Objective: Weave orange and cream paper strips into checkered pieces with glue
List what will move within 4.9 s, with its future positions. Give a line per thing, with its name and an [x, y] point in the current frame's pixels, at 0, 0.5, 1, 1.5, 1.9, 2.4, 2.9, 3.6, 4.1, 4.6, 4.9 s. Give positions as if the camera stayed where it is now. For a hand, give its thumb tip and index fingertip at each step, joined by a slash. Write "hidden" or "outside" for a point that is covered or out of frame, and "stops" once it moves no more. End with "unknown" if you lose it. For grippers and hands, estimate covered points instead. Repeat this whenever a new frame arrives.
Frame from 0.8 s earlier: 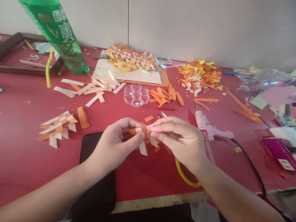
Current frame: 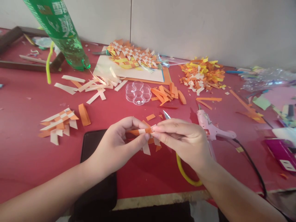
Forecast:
orange and cream woven paper fish: [146, 133] [148, 131] [152, 139] [153, 140] [153, 139] [152, 137] [152, 137] [151, 129] [126, 108] [59, 122] [59, 122]
left hand: [151, 132]/[146, 134] [150, 132]/[145, 133] [147, 137]/[150, 140] [148, 137]/[150, 141] [147, 138]/[150, 141] [149, 137]/[151, 138] [146, 139]/[150, 139] [142, 122]/[146, 120] [123, 106]/[118, 107] unknown
right hand: [155, 134]/[153, 131] [153, 140]/[156, 119] [155, 141]/[154, 137] [155, 140]/[154, 139] [156, 139]/[154, 138] [157, 139]/[155, 136] [157, 138]/[155, 136] [163, 129]/[163, 134] [159, 125]/[152, 119] [160, 130]/[147, 126] [160, 146]/[154, 134]

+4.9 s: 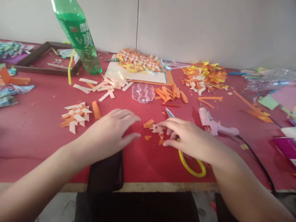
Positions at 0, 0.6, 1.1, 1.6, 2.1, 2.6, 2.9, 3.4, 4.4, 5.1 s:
bunch of small orange and cream paper offcuts: [155, 130] [155, 128] [154, 129] [151, 133] [153, 133] [150, 136] [150, 138] [151, 137] [150, 137] [153, 137]
left hand: [136, 131]/[137, 120] [147, 129]/[153, 121] [143, 116]/[145, 114] [122, 132]/[118, 126] [118, 128]/[115, 135] [129, 127]/[124, 126] [134, 121]/[135, 119] [131, 116]/[137, 112] [128, 126]/[126, 121] [127, 126]/[126, 123]
right hand: [163, 140]/[157, 128] [156, 136]/[150, 122] [154, 137]/[150, 123] [155, 135]/[149, 133] [155, 138]/[149, 130] [153, 136]/[144, 133] [153, 135]/[149, 139] [155, 134]/[150, 139] stops

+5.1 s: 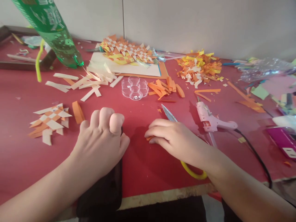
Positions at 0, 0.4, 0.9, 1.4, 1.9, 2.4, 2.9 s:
bunch of small orange and cream paper offcuts: [149, 139] [153, 137] [158, 134] [199, 74] hidden hidden hidden
cream paper strip: hidden hidden hidden hidden hidden [106, 72] [145, 108]
left hand: [118, 130]/[116, 126] [116, 129]/[117, 126] [116, 130]/[117, 126] [114, 130]/[115, 129] [110, 131]/[114, 130] [114, 130]/[114, 122] [140, 140]/[129, 118]
right hand: [151, 136]/[146, 141] [167, 148]/[154, 154] [159, 135]/[155, 136] [193, 72]/[194, 67] [167, 64]/[165, 65] [110, 73]/[110, 74] [144, 110]/[147, 114]

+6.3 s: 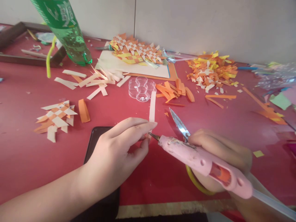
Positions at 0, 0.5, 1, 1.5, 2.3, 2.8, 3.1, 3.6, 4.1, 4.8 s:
cream paper strip: [152, 120] [152, 122] [154, 130] [152, 131] [152, 132] [155, 127] [153, 127] [153, 128] [156, 130] [156, 132]
orange paper strip: hidden hidden hidden hidden [172, 127] [180, 141] [171, 143] [175, 144] [174, 145] [172, 144]
left hand: [143, 137]/[157, 128] [143, 138]/[158, 129] [148, 145]/[161, 133] [146, 144]/[156, 126] [148, 145]/[155, 127] [146, 143]/[157, 131] [146, 142]/[156, 128] [145, 142]/[157, 128] [143, 144]/[160, 133] [147, 146]/[161, 132]

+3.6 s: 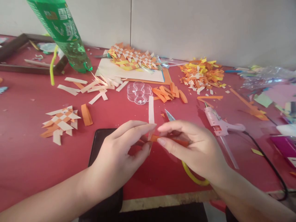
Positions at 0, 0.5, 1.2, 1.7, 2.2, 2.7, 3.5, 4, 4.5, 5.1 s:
cream paper strip: [151, 128] [154, 129] [153, 131] [154, 131] [154, 133] [154, 133] [155, 134] [155, 137] [152, 136] [158, 137]
left hand: [144, 141]/[154, 127] [143, 142]/[157, 132] [146, 144]/[158, 131] [147, 144]/[159, 133] [149, 143]/[149, 122] [153, 138]/[144, 120] [148, 130]/[149, 124] [146, 128]/[144, 133] [155, 139]/[151, 151] [149, 129]/[146, 128]
right hand: [161, 139]/[160, 134] [158, 139]/[165, 125] [158, 139]/[162, 118] [158, 139]/[162, 120] [158, 139]/[164, 123] [159, 139]/[163, 121] [160, 135]/[165, 121] [160, 136]/[164, 121] [159, 141]/[162, 127] [166, 133]/[169, 122]

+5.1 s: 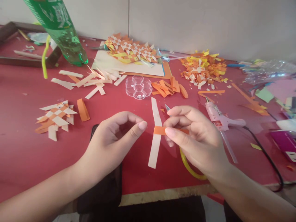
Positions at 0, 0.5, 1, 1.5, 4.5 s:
cream paper strip: [157, 132] [159, 143] [152, 138] [151, 128] [149, 126]
orange paper strip: [170, 131] [165, 136] [170, 140] [168, 138] [152, 137]
left hand: [148, 123]/[145, 123] [142, 138]/[156, 133] [154, 139]/[153, 144] [154, 129]/[150, 142] [145, 132]/[145, 137]
right hand: [166, 128]/[169, 116] [164, 131]/[163, 119] [160, 145]/[160, 144] [160, 135]/[159, 139] unknown

